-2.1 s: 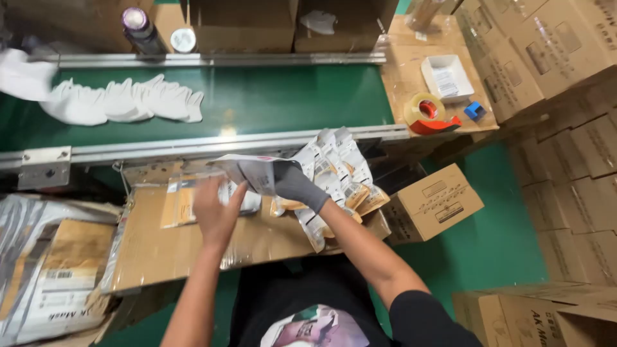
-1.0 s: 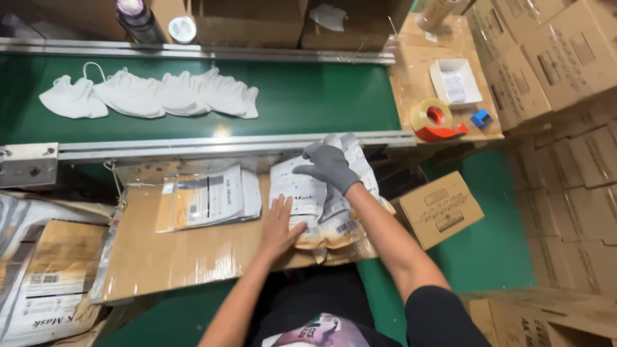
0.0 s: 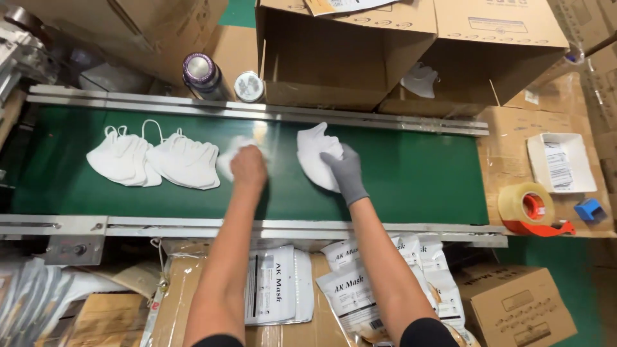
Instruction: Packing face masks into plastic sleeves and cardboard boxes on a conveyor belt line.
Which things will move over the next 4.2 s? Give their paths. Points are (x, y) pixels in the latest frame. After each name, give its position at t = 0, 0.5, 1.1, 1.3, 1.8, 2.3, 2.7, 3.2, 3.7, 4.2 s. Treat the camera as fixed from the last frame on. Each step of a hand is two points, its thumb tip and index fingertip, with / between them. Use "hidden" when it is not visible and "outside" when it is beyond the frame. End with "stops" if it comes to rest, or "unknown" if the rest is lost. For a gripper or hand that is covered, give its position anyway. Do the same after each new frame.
stack of white face masks: (318, 157) (298, 153) (243, 150) (252, 179) (264, 217) (338, 235) (298, 346) outside outside hidden
AK Mask plastic pouch: (265, 286) (265, 286) (265, 286) (265, 286) (265, 286) (265, 286) (242, 284) (237, 307) (268, 298) (309, 297)
left hand: (258, 156)/(256, 159) (202, 158)/(196, 159) (263, 172)/(253, 162) (244, 191)/(232, 171) (247, 206)/(231, 188) (264, 270)/(263, 268) (274, 270)/(273, 270) (268, 289)/(258, 278) (318, 293)/(314, 291) (320, 335)/(321, 326)
right hand: (319, 154)/(323, 147) (302, 156)/(301, 147) (261, 161)/(261, 146) (273, 173)/(271, 140) (268, 212)/(274, 175) (306, 192)/(309, 162) (300, 232)/(305, 212) (281, 270)/(274, 264) (311, 286)/(316, 267) (321, 299)/(321, 280)

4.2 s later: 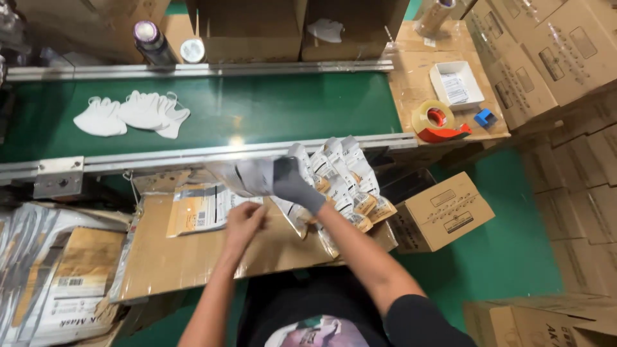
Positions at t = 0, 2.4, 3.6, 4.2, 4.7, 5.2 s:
closed AK Mask cardboard box: (443, 212) (496, 206) (540, 39) (509, 65) (498, 105) hidden
left hand: (257, 200)/(262, 204) (491, 203)/(475, 180) (557, 25)/(529, 10) (471, 51)/(460, 47) unknown
right hand: (259, 184)/(258, 172) (530, 208)/(539, 218) (601, 73)/(582, 70) (584, 102)/(591, 95) (541, 304)/(533, 302) outside

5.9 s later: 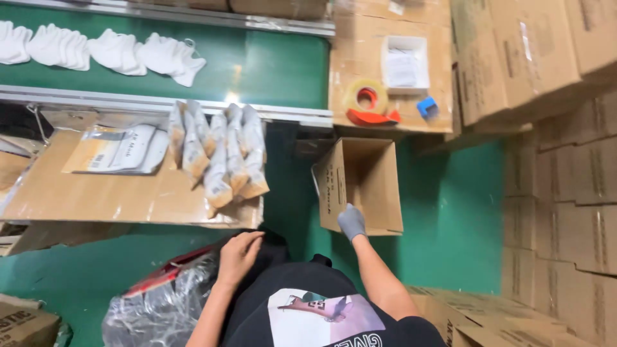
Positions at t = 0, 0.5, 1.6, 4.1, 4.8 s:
open AK Mask cardboard box: (361, 186) (353, 205) stops
bunch of filled mask pouches: (198, 145) (169, 153) (169, 152) (346, 179) (304, 166)
stack of white face masks: (172, 58) (172, 58) (172, 58) (172, 58) (188, 67)
left hand: (258, 240)/(258, 232) (160, 168)/(151, 157) (188, 182)/(162, 158) unknown
right hand: (345, 210)/(346, 209) (211, 165)/(218, 155) (202, 153)/(212, 149) (331, 150)/(332, 154) (207, 85)/(227, 75)

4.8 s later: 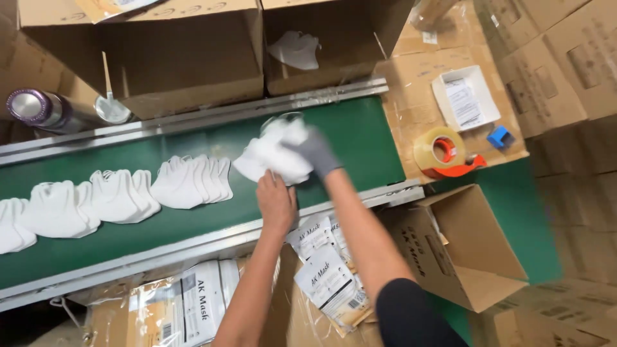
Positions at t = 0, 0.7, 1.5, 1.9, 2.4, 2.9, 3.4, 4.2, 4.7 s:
stack of white face masks: (273, 156) (238, 171) (219, 190) (217, 196) (219, 215) (247, 212) (249, 263) hidden hidden
AK Mask plastic pouch: (178, 308) (178, 308) (178, 308) (178, 308) (178, 308) (198, 302) (176, 319) (255, 268) outside
left hand: (293, 192)/(278, 176) (165, 208)/(160, 211) (202, 216)/(183, 195) (201, 217)/(186, 199) (210, 248)/(194, 224) (226, 290)/(219, 289) (208, 305)/(207, 301) (253, 335)/(272, 311) (230, 336)/(230, 328)
right hand: (278, 164)/(294, 146) (220, 180)/(243, 152) (221, 199)/(221, 163) (214, 224)/(226, 184) (213, 236)/(210, 201) (240, 244)/(242, 223) (247, 286)/(249, 275) (267, 276)/(265, 257) outside

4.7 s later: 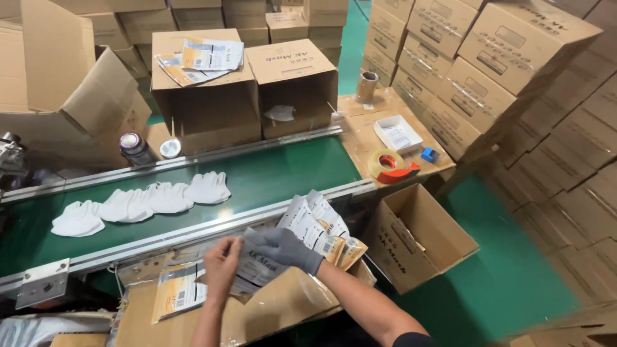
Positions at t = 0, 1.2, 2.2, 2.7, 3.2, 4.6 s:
bunch of filled mask pouches: (320, 229) (310, 246) (450, 159) (405, 260) (402, 253) (427, 250)
left hand: (237, 242)/(237, 243) (310, 269)/(289, 247) (226, 282)/(222, 275) unknown
right hand: (258, 249)/(262, 241) (323, 237)/(326, 239) (456, 170)/(464, 157) (408, 251)/(409, 251) (399, 255)/(396, 245) (226, 205)/(245, 185)

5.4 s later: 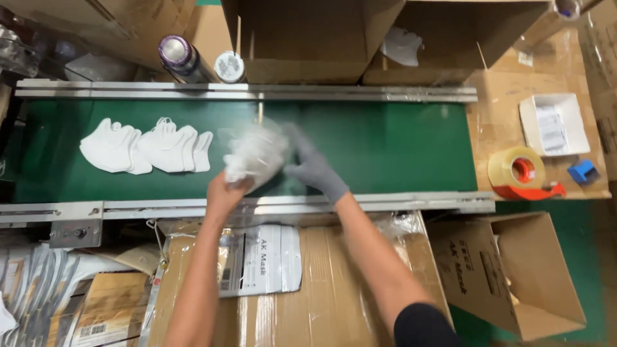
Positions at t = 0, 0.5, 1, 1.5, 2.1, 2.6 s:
stack of white face masks: (256, 156) (256, 179) (300, 168) (289, 234) (290, 256) hidden
AK Mask plastic pouch: (253, 260) (253, 260) (253, 260) (237, 275) (250, 287) (315, 252)
left hand: (246, 175)/(236, 158) (254, 191)/(240, 172) (280, 218)/(263, 195) (262, 257)/(257, 258) (287, 269)/(284, 268) (310, 259)/(319, 242)
right hand: (278, 161)/(278, 134) (269, 194)/(270, 169) (297, 190)/(305, 158) (299, 233)/(301, 213) (293, 262)/(303, 239) (326, 256)/(331, 235)

